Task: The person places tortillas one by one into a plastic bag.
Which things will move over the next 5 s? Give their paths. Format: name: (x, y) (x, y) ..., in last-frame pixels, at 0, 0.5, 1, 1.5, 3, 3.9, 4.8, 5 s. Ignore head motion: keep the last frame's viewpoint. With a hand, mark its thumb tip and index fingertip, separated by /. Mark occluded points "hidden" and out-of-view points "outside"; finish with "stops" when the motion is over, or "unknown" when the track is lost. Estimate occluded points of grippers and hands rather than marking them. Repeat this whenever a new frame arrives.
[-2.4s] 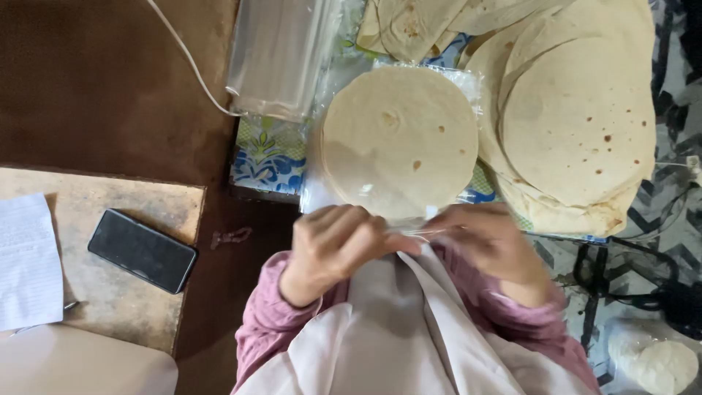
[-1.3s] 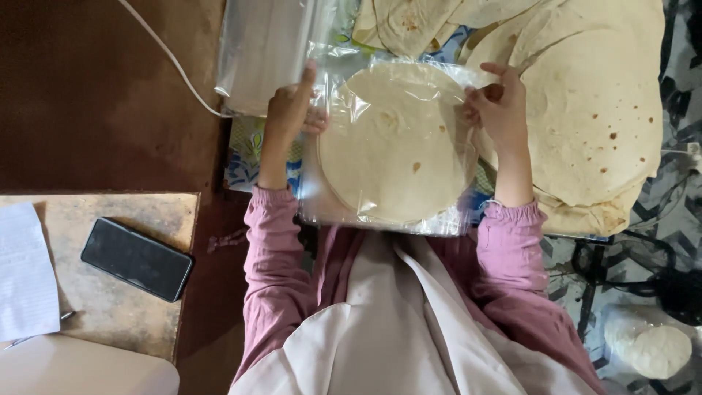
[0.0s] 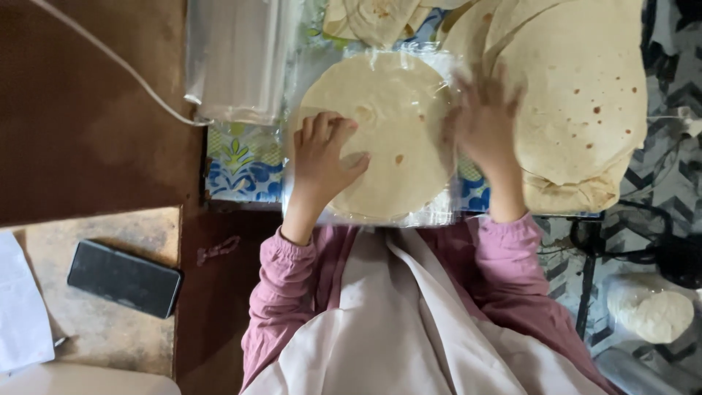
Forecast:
round tortilla with dark brown dots: (573, 93) (573, 93) (571, 93) (628, 88) (366, 135) (373, 134) stops
clear plastic sheet: hidden hidden hidden hidden hidden (297, 93) (367, 134) (368, 134)
clear plastic sheet: hidden hidden hidden hidden hidden (294, 95) (365, 136) (367, 136)
left hand: (365, 158)/(354, 127) (368, 178)/(361, 125) (370, 180)/(362, 127) (376, 183)/(362, 125) (320, 165)/(286, 128) (325, 124)/(332, 113) (355, 165)/(341, 140) (342, 165)/(322, 138)
right hand: (460, 105)/(455, 72) (639, 84)/(633, 82) (638, 98)/(634, 108) (601, 133)/(601, 106) (424, 152)/(468, 80) (365, 174)/(370, 129) (438, 138)/(432, 122) (425, 140)/(456, 98)

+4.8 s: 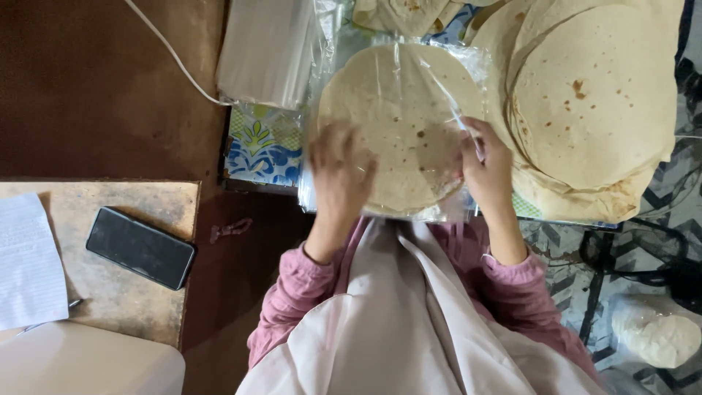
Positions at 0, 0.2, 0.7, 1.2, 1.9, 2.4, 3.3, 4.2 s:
clear plastic sheet: (389, 129) (391, 128) (396, 129) (489, 145) (548, 162) (457, 205) (391, 133) (397, 137)
clear plastic sheet: (389, 129) (392, 128) (391, 129) (319, 144) (284, 35) (273, 39) stops
left hand: (375, 159)/(364, 133) (362, 158)/(345, 130) (347, 142)/(346, 140) (223, 107)/(233, 109) (331, 21)/(317, 6) (397, 176)/(406, 165) (324, 111)/(313, 105) (386, 170)/(384, 142)
right hand: (460, 138)/(454, 122) (448, 137)/(482, 96) (473, 112)/(466, 124) (616, 115)/(593, 136) (543, 168)/(579, 111) (520, 189)/(553, 123) (461, 148)/(494, 106) (639, 97)/(660, 79)

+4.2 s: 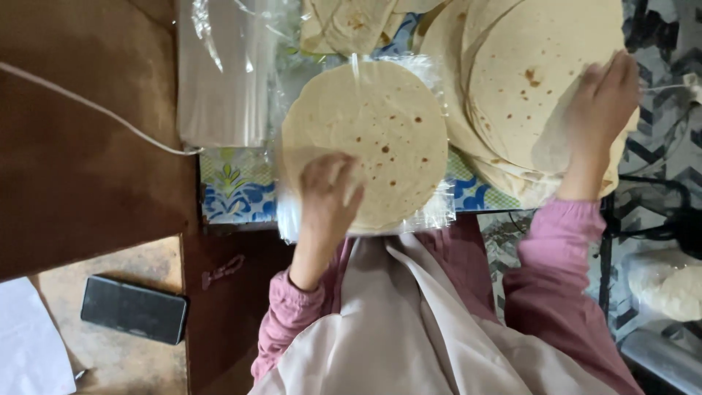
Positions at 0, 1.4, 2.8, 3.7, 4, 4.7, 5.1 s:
round tortilla with a brown blotch: (546, 86) (547, 91) (357, 138) (358, 136) (358, 138) (358, 147) (358, 147)
left hand: (359, 185)/(351, 158) (372, 211)/(365, 177) (309, 152)/(302, 135) (324, 184)/(262, 148) (324, 192)/(279, 152) (340, 173)/(294, 144) (255, 93)/(224, 81)
right hand: (601, 73)/(619, 53) (609, 63)/(618, 51) (428, 115)/(424, 110) (417, 156)/(447, 89) (413, 169)/(450, 98) (383, 177)/(393, 129) (377, 183)/(392, 130)

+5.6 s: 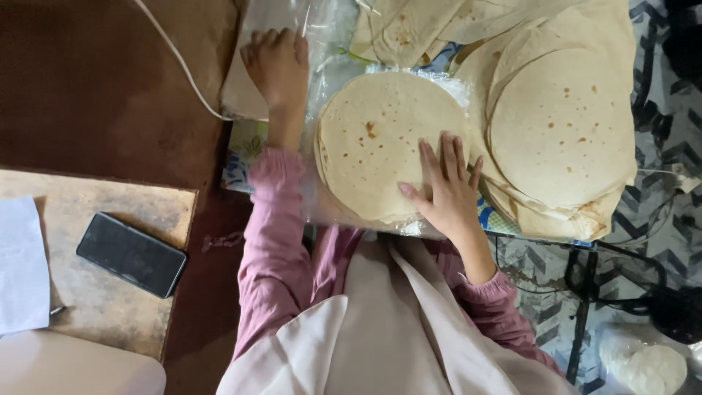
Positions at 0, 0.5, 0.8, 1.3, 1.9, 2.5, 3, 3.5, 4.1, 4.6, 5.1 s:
clear plastic sheet: (280, 55) (427, 216) (453, 104) (395, 147) (393, 145) (397, 145) (396, 146) stops
left hand: (301, 35)/(293, 42) (414, 242)/(396, 215) (364, 44)/(357, 43) (342, 169)/(347, 137) (336, 181)/(339, 170) (339, 212)/(335, 179) (323, 186)/(325, 175) (316, 191)/(318, 177) (363, 180)/(368, 167) (393, 214)/(389, 167) (393, 218)/(389, 171)
right hand: (401, 187)/(425, 141) (460, 199)/(445, 191) (613, 87)/(588, 63) (467, 182)/(446, 161) (469, 185)/(449, 172) (429, 236)/(431, 196) (430, 227)/(431, 201) (437, 223)/(431, 204) (472, 183)/(475, 164) (627, 119)/(618, 121) (630, 129)/(627, 124)

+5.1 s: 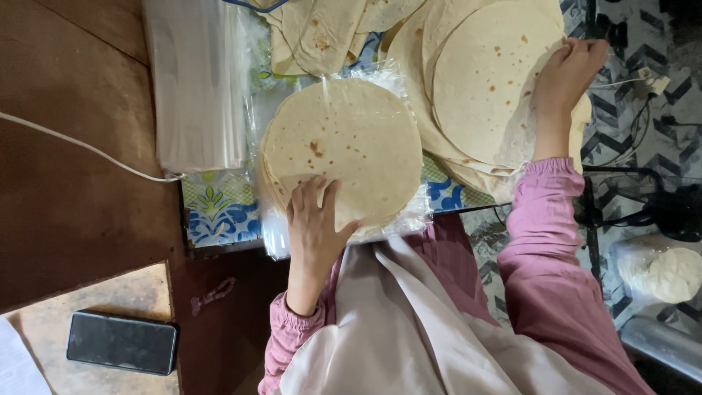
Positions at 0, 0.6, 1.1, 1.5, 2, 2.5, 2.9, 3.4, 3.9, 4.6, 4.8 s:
round tortilla with light brown specks: (501, 83) (501, 83) (503, 82) (500, 80) (434, 286) (370, 338) (332, 185) (322, 155) (317, 150) stops
left hand: (357, 225)/(335, 182) (357, 225)/(336, 182) (357, 225)/(336, 183) (356, 226)/(335, 184) (397, 249)/(372, 189) (307, 357)/(417, 301) (307, 211)/(305, 194) (270, 158)/(251, 132) (257, 153)/(230, 132) (311, 158)/(303, 127) (313, 148)/(282, 119)
right hand: (570, 49)/(566, 44) (572, 58)/(570, 63) (559, 51)/(580, 59) (508, 99)/(513, 99) (501, 284)/(489, 261) (490, 343)/(433, 318) (395, 113)/(387, 84) (376, 90)/(379, 83) (381, 78)/(382, 73) (363, 122)/(362, 102) (332, 172)/(331, 119)

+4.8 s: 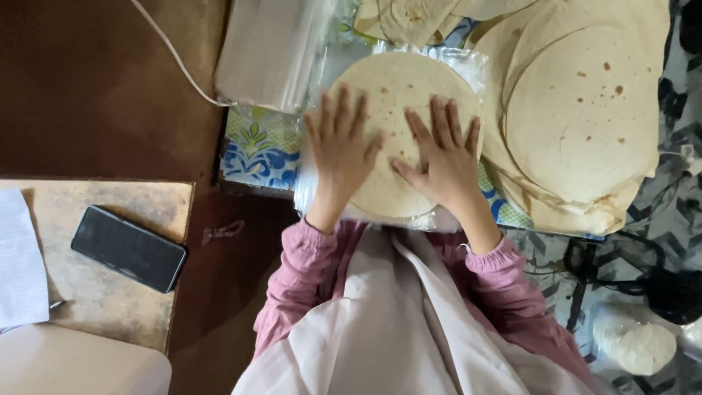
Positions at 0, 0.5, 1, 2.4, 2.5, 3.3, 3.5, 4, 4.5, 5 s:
clear plastic sheet: hidden (274, 35) (272, 30) (278, 53) (235, 219) (395, 140) (390, 141) (390, 140) (389, 136) (384, 140)
left hand: (382, 133)/(362, 94) (309, 84)/(290, 55) (276, 74)/(259, 36) (324, 46)/(316, 18) (318, 41)/(314, 5) (337, 97)/(351, 110) (342, 114)/(342, 103) (328, 102)/(314, 108) (330, 115)/(310, 90) (327, 128)/(317, 118)
right hand: (393, 162)/(410, 110) (389, 167)/(402, 115) (394, 169)/(406, 117) (305, 127)/(300, 145) (306, 276)/(303, 278) (470, 116)/(459, 116) (483, 113)/(465, 114) (472, 126)/(493, 110) (467, 128)/(470, 86) (427, 103)/(453, 73)

